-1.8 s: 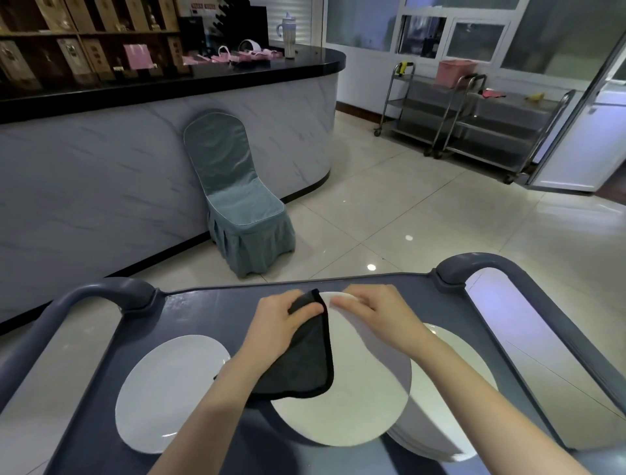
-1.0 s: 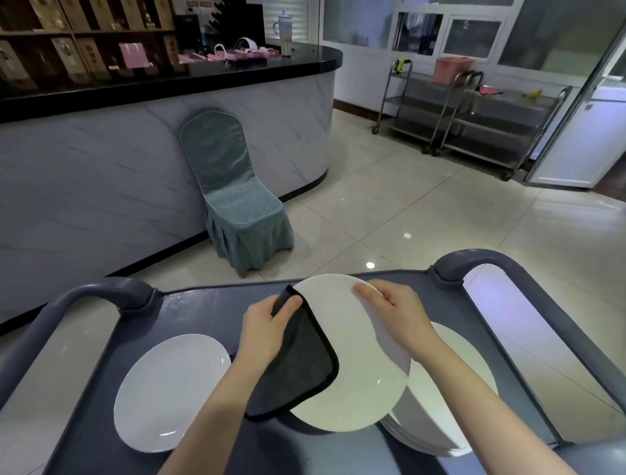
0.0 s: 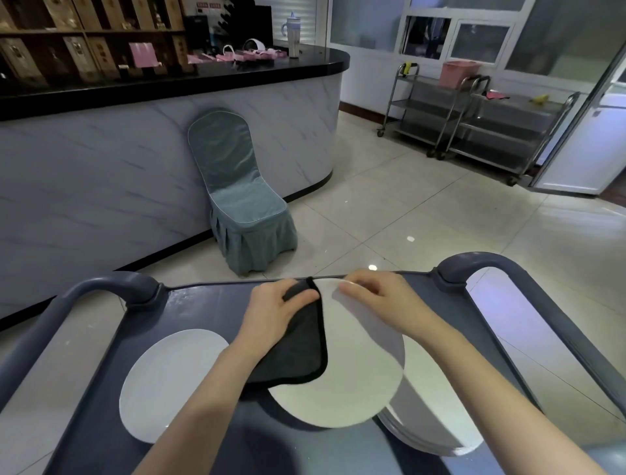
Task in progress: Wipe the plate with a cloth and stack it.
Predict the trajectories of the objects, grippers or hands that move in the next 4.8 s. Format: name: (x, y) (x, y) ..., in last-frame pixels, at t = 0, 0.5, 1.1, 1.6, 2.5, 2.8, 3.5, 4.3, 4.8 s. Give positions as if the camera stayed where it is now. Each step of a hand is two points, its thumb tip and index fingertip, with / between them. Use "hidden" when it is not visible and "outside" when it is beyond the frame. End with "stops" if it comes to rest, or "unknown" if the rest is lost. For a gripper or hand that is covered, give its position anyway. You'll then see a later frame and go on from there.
white round plate: (335, 353) (338, 346) (348, 361) (330, 295) (336, 321) (331, 339) (323, 320) (319, 304) (316, 288)
dark gray and purple cloth: (291, 345) (295, 353) (302, 363) (307, 338) (299, 342) (299, 371) (284, 339) (274, 333) (303, 329)
left hand: (313, 289)/(307, 301) (304, 290)/(299, 304) (315, 302)/(309, 316) (273, 284)/(285, 304) (282, 283)/(286, 300) (271, 317)/(282, 336) (273, 281)/(278, 299) (264, 273)/(272, 285) (285, 263)/(293, 258)
right hand: (340, 282)/(347, 299) (361, 284)/(388, 309) (351, 291)/(382, 312) (387, 269)/(394, 306) (374, 256)/(387, 280) (352, 255)/(345, 279) (351, 268)/(349, 286) (347, 319)/(324, 314) (323, 312)/(306, 321)

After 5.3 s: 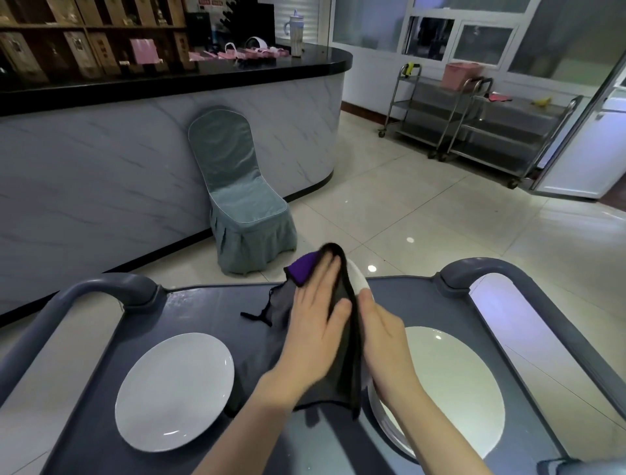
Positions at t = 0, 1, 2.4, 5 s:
white round plate: (358, 304) (352, 335) (339, 327) (355, 320)
dark gray and purple cloth: (298, 338) (319, 359) (301, 351) (286, 372)
left hand: (340, 297)/(335, 254) (331, 294)/(327, 259) (308, 298)/(312, 267) (341, 354)/(346, 308)
right hand: (359, 289)/(339, 320) (355, 298)/(337, 322) (378, 280)/(356, 295) (400, 287)/(377, 293)

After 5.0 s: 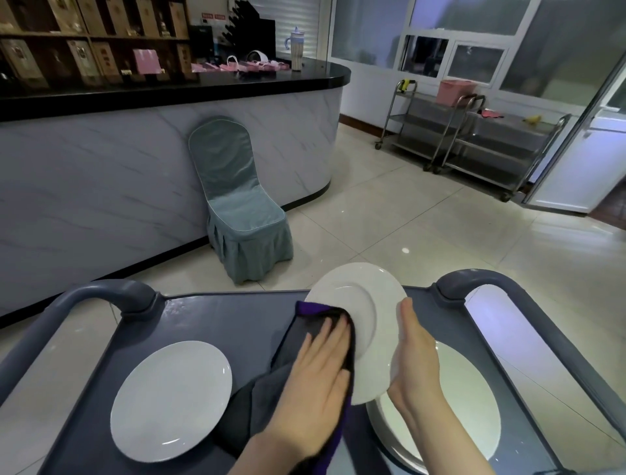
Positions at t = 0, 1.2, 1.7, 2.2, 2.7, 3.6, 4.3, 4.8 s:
white round plate: (356, 328) (321, 322) (251, 352) (191, 394) (171, 398) stops
dark gray and purple cloth: (286, 380) (279, 408) stops
white round plate: (445, 404) (445, 404) (445, 404) (445, 404) (445, 404) (445, 404) (416, 397) (387, 385)
left hand: (340, 362)/(346, 317) (280, 306)/(289, 301) (207, 354)/(205, 331) (135, 409)/(141, 377) (111, 417)/(124, 388) (253, 380)/(259, 378) (385, 405)/(380, 374) (353, 404)/(345, 374)
right hand: (399, 296)/(377, 302) (320, 344)/(315, 348) (267, 356)/(272, 319) (245, 378)/(233, 365) (226, 386)/(218, 380) (316, 369)/(313, 358) (471, 415)/(475, 383) (439, 387)/(435, 349)

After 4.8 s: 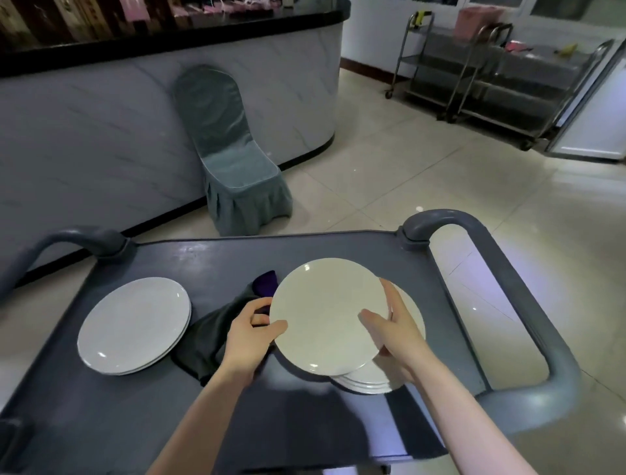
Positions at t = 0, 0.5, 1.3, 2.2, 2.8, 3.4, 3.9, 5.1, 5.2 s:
dark gray and purple cloth: (213, 336) (215, 347) (203, 310) (238, 294) (232, 298) (232, 299) (232, 280) (226, 314) (220, 314)
white round plate: (329, 316) (293, 316) (294, 309) (297, 291) (289, 292) (289, 293) (275, 308) (290, 322) (294, 313)
left hand: (283, 328)/(277, 303) (199, 324)/(207, 311) (202, 276)/(207, 271) (273, 328)/(285, 306) (258, 306)/(266, 273) (254, 288)/(266, 259) (276, 280)/(287, 248) (269, 266)/(266, 262) (255, 263)/(254, 263)
right hand: (364, 314)/(367, 280) (322, 302)/(319, 278) (316, 290)/(308, 277) (327, 270)/(316, 258) (324, 268)/(308, 265) (322, 262)/(306, 261) (306, 269)/(293, 276) (285, 264)/(272, 262) (294, 255)/(281, 252)

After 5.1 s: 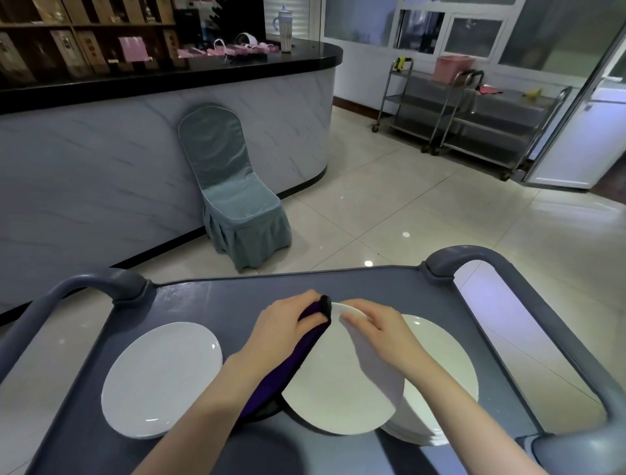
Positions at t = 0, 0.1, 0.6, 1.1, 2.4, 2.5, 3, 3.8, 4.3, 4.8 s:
dark gray and purple cloth: (286, 367) (278, 367) (274, 368) (264, 369) (264, 361) (267, 360) (269, 363) (252, 382) (258, 368) (270, 360)
white round plate: (342, 370) (345, 361) (338, 364) (330, 364) (326, 354) (330, 352) (326, 372) (327, 358) (328, 355) (333, 343)
left hand: (327, 314)/(323, 310) (309, 310)/(311, 311) (313, 308)/(312, 314) (313, 304)/(306, 312) (310, 295)/(304, 303) (305, 294)/(301, 303) (321, 305)/(315, 313) (316, 297)/(313, 303) (305, 297)/(294, 308) (285, 301)/(286, 315)
right hand: (344, 311)/(331, 310) (353, 302)/(342, 300) (344, 305)/(331, 302) (338, 303)/(327, 301) (338, 292)/(328, 289) (344, 290)/(332, 289) (337, 305)/(325, 300) (334, 295)/(350, 310) (345, 295)/(366, 315) (363, 289)/(380, 314)

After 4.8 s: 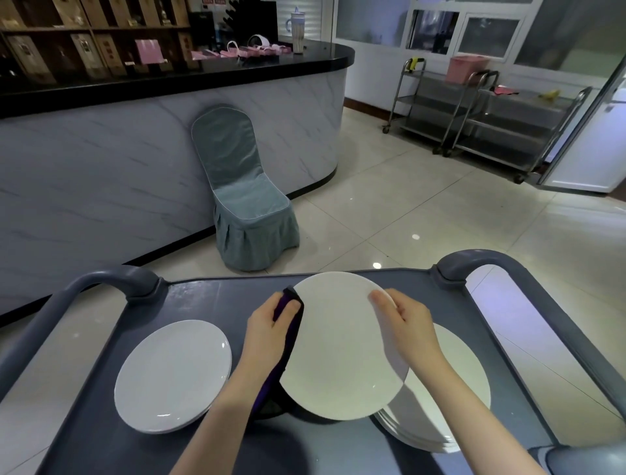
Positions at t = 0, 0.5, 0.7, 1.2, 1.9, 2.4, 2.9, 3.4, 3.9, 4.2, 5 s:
dark gray and purple cloth: (280, 360) (287, 362) (283, 363) (269, 385) (282, 368) (266, 377) (264, 374) (274, 333) (272, 338) (269, 353) (274, 343)
white round plate: (342, 346) (337, 311) (329, 312) (342, 347) (333, 313) (303, 306) (321, 307) (340, 332) (345, 321) (341, 338) (354, 319)
left hand: (295, 302)/(295, 316) (279, 290)/(288, 300) (270, 296)/(278, 310) (296, 299)/(300, 308) (277, 296)/(286, 299) (247, 294)/(257, 302) (265, 290)/(276, 298) (324, 293)/(316, 259) (338, 317)/(338, 274) (321, 296)/(323, 260) (307, 315)/(304, 275)
right hand: (373, 292)/(391, 317) (391, 279)/(393, 312) (382, 292)/(379, 315) (355, 283)/(371, 305) (378, 272)/(392, 304) (347, 333)/(349, 296) (341, 345)/(324, 326) (339, 295)/(337, 330) (352, 287)/(342, 316) (347, 301)/(344, 335) (400, 277)/(375, 288)

